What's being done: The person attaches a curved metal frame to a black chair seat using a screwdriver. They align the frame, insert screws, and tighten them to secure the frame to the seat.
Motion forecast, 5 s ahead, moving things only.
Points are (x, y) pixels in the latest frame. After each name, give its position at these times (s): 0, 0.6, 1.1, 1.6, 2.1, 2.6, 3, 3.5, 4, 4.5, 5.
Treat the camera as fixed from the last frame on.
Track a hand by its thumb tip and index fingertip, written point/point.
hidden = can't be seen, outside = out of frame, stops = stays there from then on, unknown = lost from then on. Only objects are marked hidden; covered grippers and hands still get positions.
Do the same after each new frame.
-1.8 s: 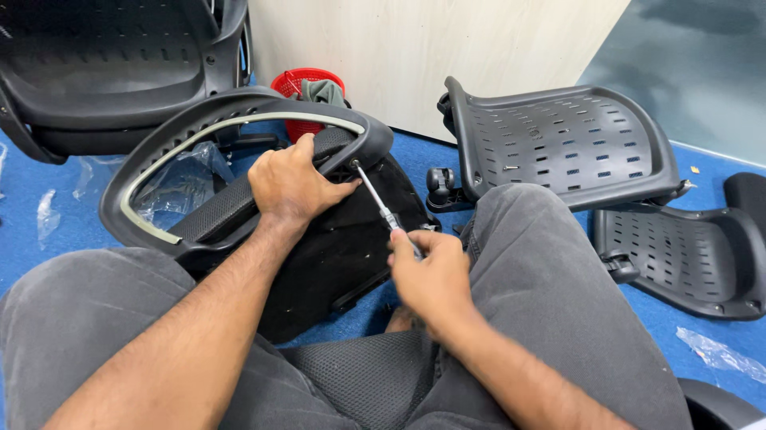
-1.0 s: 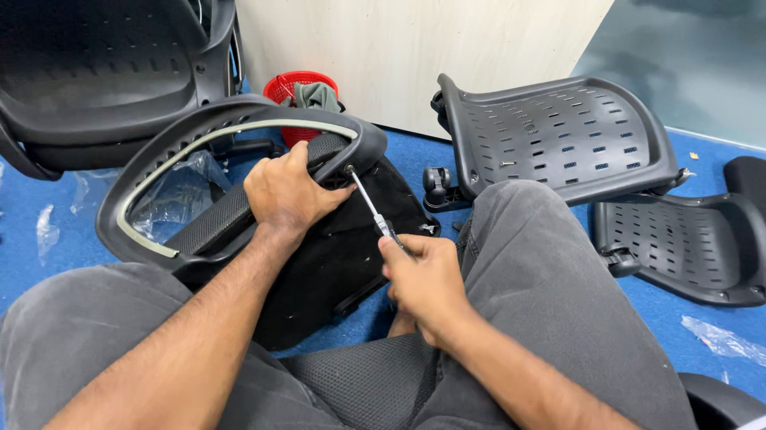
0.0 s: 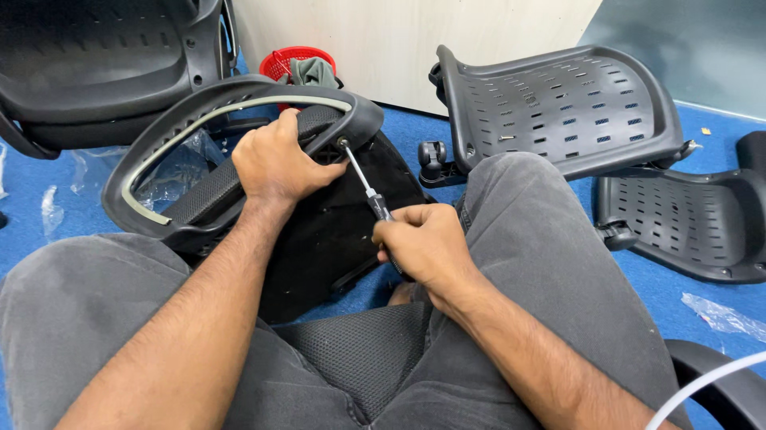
black-handled screwdriver: (377, 204) (375, 194) (386, 191) (396, 171) (380, 185) (408, 155) (394, 166) (380, 180) (368, 190) (357, 211) (338, 227)
black chair seat with curved armrest frame: (305, 215) (308, 213) (308, 218) (300, 218) (313, 224) (323, 233) (297, 227) (286, 239) (281, 242) (278, 242) (273, 246)
left hand: (343, 155)/(297, 129) (346, 154)/(295, 133) (349, 159)/(296, 120) (333, 174)/(286, 124) (341, 170)/(288, 149) (339, 177)/(272, 152) (317, 164)/(248, 152) (307, 210)/(257, 171) (310, 106)/(291, 116) (284, 109)/(275, 119) (272, 107)/(266, 113)
right hand: (374, 230)/(375, 234) (386, 200)/(382, 202) (398, 193)/(390, 213) (403, 188)/(415, 178) (387, 189)/(382, 206) (417, 168)/(426, 149) (406, 181)/(409, 157) (398, 194)/(398, 168) (385, 206)/(388, 183) (376, 211)/(372, 220) (368, 219)/(350, 241)

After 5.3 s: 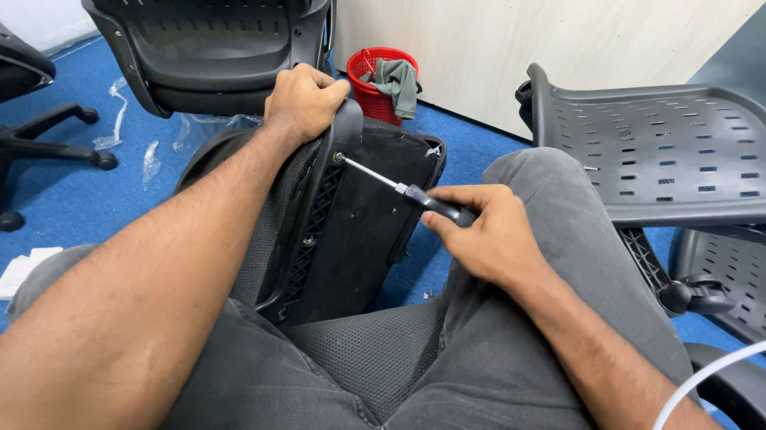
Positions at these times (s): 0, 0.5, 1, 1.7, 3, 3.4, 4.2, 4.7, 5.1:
black-handled screwdriver: (412, 193) (404, 196) (407, 211) (415, 203) (446, 158) (440, 160) (427, 170) (431, 163) (409, 170)
black chair seat with curved armrest frame: (328, 220) (329, 218) (327, 217) (329, 212) (370, 196) (343, 197) (346, 197) (340, 191) (329, 208)
left hand: (343, 88)/(342, 94) (350, 82)/(339, 88) (338, 79)/(331, 89) (174, 145)/(232, 158) (273, 90)/(290, 92) (260, 66)/(280, 66) (220, 80)/(238, 68) (225, 78)/(244, 75) (270, 91)/(297, 114)
right hand: (430, 212)/(428, 202) (417, 207)/(415, 221) (425, 211)/(418, 235) (433, 202)/(431, 225) (458, 174)/(451, 178) (453, 182)/(459, 152) (438, 176)/(437, 178) (447, 173)/(439, 183) (422, 188)/(423, 171)

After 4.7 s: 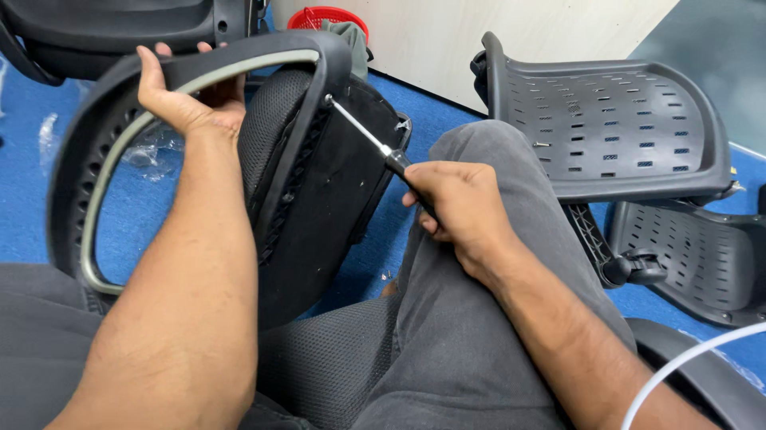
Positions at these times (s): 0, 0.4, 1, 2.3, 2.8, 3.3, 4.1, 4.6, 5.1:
black-handled screwdriver: (394, 159) (369, 170) (346, 193) (385, 164) (393, 169) (398, 163) (393, 158) (389, 165) (378, 171)
black chair seat with curved armrest frame: (294, 185) (281, 208) (271, 231) (288, 204) (292, 207) (285, 205) stops
left hand: (142, 55)/(168, 51) (197, 73)/(237, 99) (282, 162)/(191, 141) (336, 150)/(288, 113) (334, 134)/(279, 113) (332, 139)/(282, 104) (326, 141)/(278, 106) (328, 142)/(277, 104) (341, 161)/(260, 93)
right hand: (412, 170)/(403, 180) (385, 191)/(386, 170) (360, 220)/(362, 186) (400, 190)/(399, 159) (410, 164)/(390, 182) (413, 181)/(412, 164) (410, 170)/(418, 167) (402, 187)/(415, 176) (382, 188)/(400, 186)

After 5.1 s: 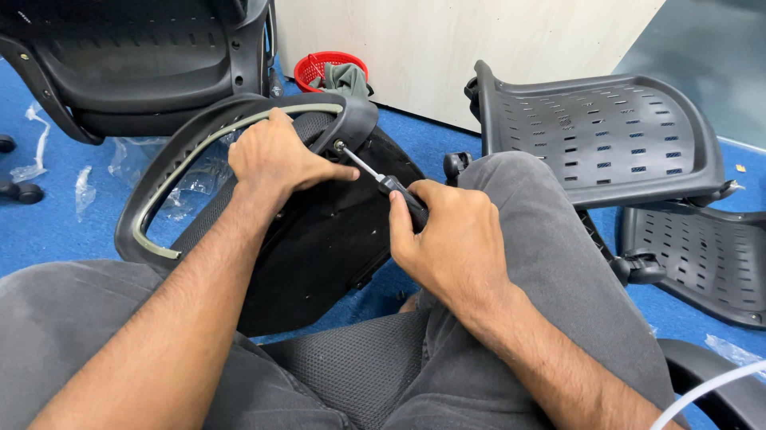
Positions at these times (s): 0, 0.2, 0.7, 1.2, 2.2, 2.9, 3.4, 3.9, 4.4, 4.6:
black-handled screwdriver: (387, 184) (387, 183) (399, 181) (377, 193) (385, 195) (385, 186) (378, 189) (380, 189) (378, 202) (375, 207)
left hand: (352, 179)/(278, 124) (359, 175)/(292, 132) (358, 160)/(310, 156) (332, 164)/(282, 144) (338, 161)/(279, 150) (340, 160)/(281, 159) (336, 161)/(283, 161) (338, 158)/(284, 160) (338, 165)/(285, 157) (329, 160)/(278, 152)
right hand: (392, 198)/(407, 196) (387, 205)/(408, 200) (400, 184)/(415, 193) (396, 198)/(382, 219) (395, 201)/(390, 212) (394, 207)/(399, 183) (391, 210)/(396, 184) (391, 210)/(396, 183) (397, 201)/(381, 218) (398, 208)/(378, 232)

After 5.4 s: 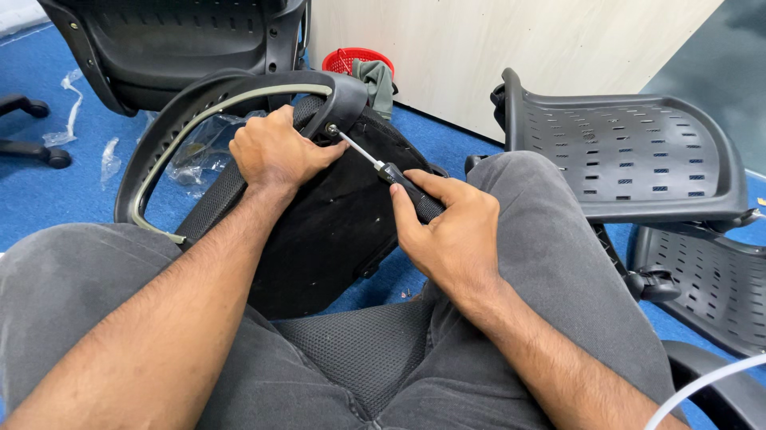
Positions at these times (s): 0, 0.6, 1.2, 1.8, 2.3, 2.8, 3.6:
black-handled screwdriver: (389, 173) (399, 184) (393, 189) (394, 186) (392, 173) (387, 175) (394, 177)
black chair seat with curved armrest frame: (306, 210) (323, 216) (319, 214) (321, 214) (312, 205) stops
left hand: (347, 142)/(292, 138) (361, 154)/(310, 143) (356, 147)/(306, 138) (359, 154)/(308, 145) (354, 141)/(300, 131) (355, 145)/(301, 132) (356, 147)/(304, 127)
right hand: (397, 188)/(404, 172) (396, 193)/(409, 180) (409, 199)/(397, 210) (402, 196)/(409, 199) (410, 180)/(402, 197) (396, 182)/(399, 180) (400, 201)/(406, 193)

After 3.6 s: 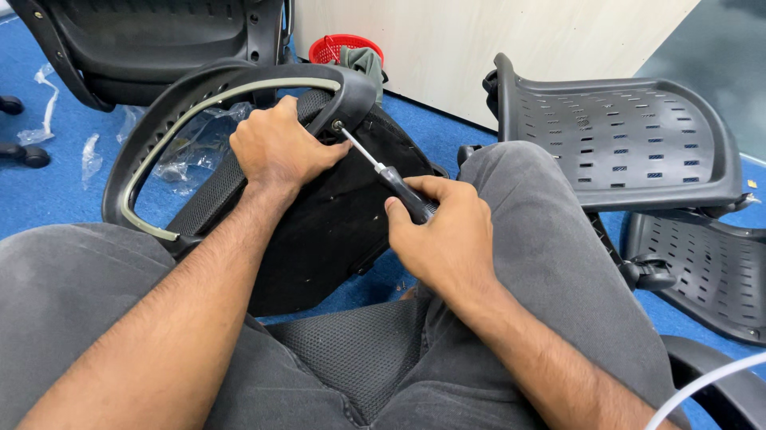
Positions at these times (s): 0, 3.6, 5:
black-handled screwdriver: (388, 176) (406, 211) (457, 168)
black chair seat with curved armrest frame: (309, 207) (321, 178) (379, 183)
left hand: (348, 143)/(293, 124) (311, 141)/(258, 69) (321, 212)/(285, 173)
right hand: (395, 201)/(401, 192) (381, 205)/(380, 214) (428, 153)/(428, 162)

